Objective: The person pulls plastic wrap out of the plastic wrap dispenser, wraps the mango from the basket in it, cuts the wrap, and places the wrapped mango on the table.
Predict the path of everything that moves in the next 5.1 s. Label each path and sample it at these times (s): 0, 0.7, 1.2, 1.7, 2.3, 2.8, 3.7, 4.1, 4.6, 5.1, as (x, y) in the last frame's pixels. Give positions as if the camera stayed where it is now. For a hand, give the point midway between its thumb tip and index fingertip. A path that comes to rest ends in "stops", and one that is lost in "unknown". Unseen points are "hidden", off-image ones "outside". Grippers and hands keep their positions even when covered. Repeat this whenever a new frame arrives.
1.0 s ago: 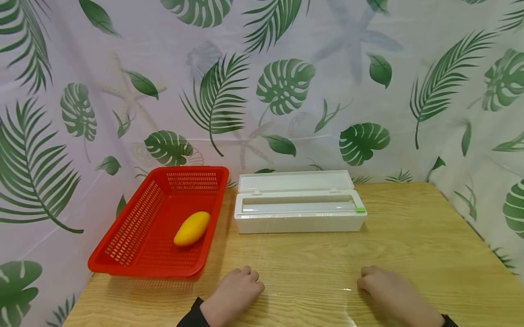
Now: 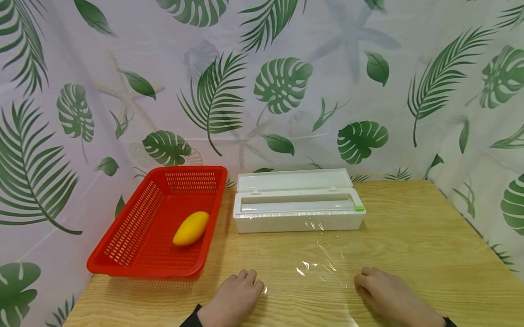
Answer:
left hand: (266, 282) (267, 284) (247, 253) (213, 230) (209, 221) (210, 214) (211, 214) (211, 215) (214, 218) (213, 220)
right hand: (358, 281) (356, 271) (351, 267) (353, 266) (355, 266) stops

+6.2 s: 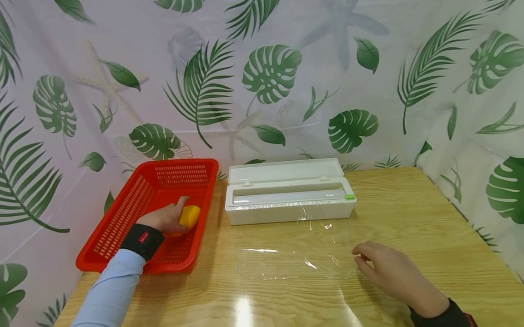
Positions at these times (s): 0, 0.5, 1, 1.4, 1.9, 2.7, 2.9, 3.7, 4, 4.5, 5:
yellow mango: (185, 219) (183, 217) (186, 212) (185, 206) (177, 202) (172, 194) (174, 194) (183, 201) (187, 199) (208, 205) (237, 214)
left hand: (203, 210) (200, 210) (202, 209) (201, 204) (192, 200) (189, 191) (189, 192) (197, 197) (201, 195) (221, 201) (246, 209)
right hand: (353, 250) (352, 250) (351, 251) (350, 252) (351, 251) (351, 248) (352, 245) (339, 220) (340, 221) (340, 220) (336, 219)

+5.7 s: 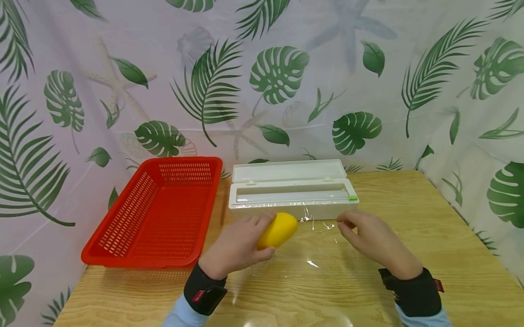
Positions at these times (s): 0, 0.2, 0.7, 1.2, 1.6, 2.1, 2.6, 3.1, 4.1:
yellow mango: (276, 232) (282, 233) (292, 235) (298, 238) (295, 238) (293, 238) (288, 237) stops
left hand: (282, 226) (288, 227) (298, 229) (302, 232) (300, 232) (299, 233) (286, 223) (274, 216) (265, 234)
right hand: (339, 220) (339, 220) (339, 220) (338, 220) (339, 221) (338, 221) (337, 223) (313, 220) (297, 232)

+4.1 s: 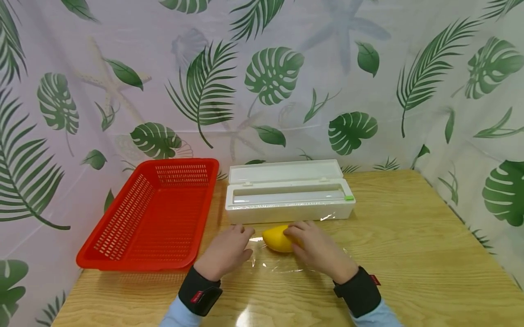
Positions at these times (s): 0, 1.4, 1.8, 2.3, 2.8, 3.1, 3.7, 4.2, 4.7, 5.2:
clear plastic wrap sheet: (287, 256) (284, 255) (284, 254) (286, 254) (285, 253) (286, 253) (287, 250) (290, 247) stops
left hand: (261, 235) (254, 249) (256, 244) (258, 239) (261, 236) (265, 235) (279, 226) (287, 220) (290, 219) (293, 216)
right hand: (293, 233) (289, 229) (289, 229) (289, 229) (289, 229) (289, 229) (289, 229) (291, 229) (291, 231) (292, 222)

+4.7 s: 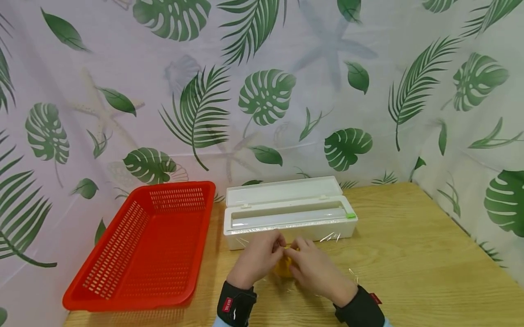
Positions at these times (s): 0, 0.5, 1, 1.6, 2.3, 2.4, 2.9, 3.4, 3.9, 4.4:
clear plastic wrap sheet: (289, 270) (292, 268) (291, 268) (294, 264) (294, 262) (294, 262) (294, 261) (294, 261) (296, 260) (312, 259)
left hand: (291, 240) (294, 236) (292, 242) (298, 242) (288, 251) (290, 250) stops
right hand: (292, 252) (293, 242) (293, 244) (294, 244) (294, 246) (294, 246) (294, 247) (294, 247) (299, 246) (348, 264)

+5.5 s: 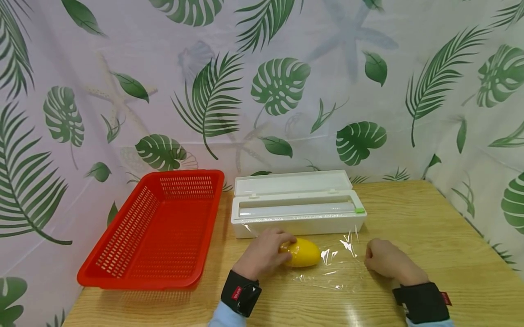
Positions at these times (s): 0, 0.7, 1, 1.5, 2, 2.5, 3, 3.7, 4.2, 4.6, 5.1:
clear plastic wrap sheet: (323, 254) (322, 254) (322, 254) (319, 253) (312, 250) (303, 249) stops
right hand: (368, 253) (351, 255) (354, 261) (348, 259) (332, 246) (315, 239) (305, 234) (305, 232) (310, 240) stops

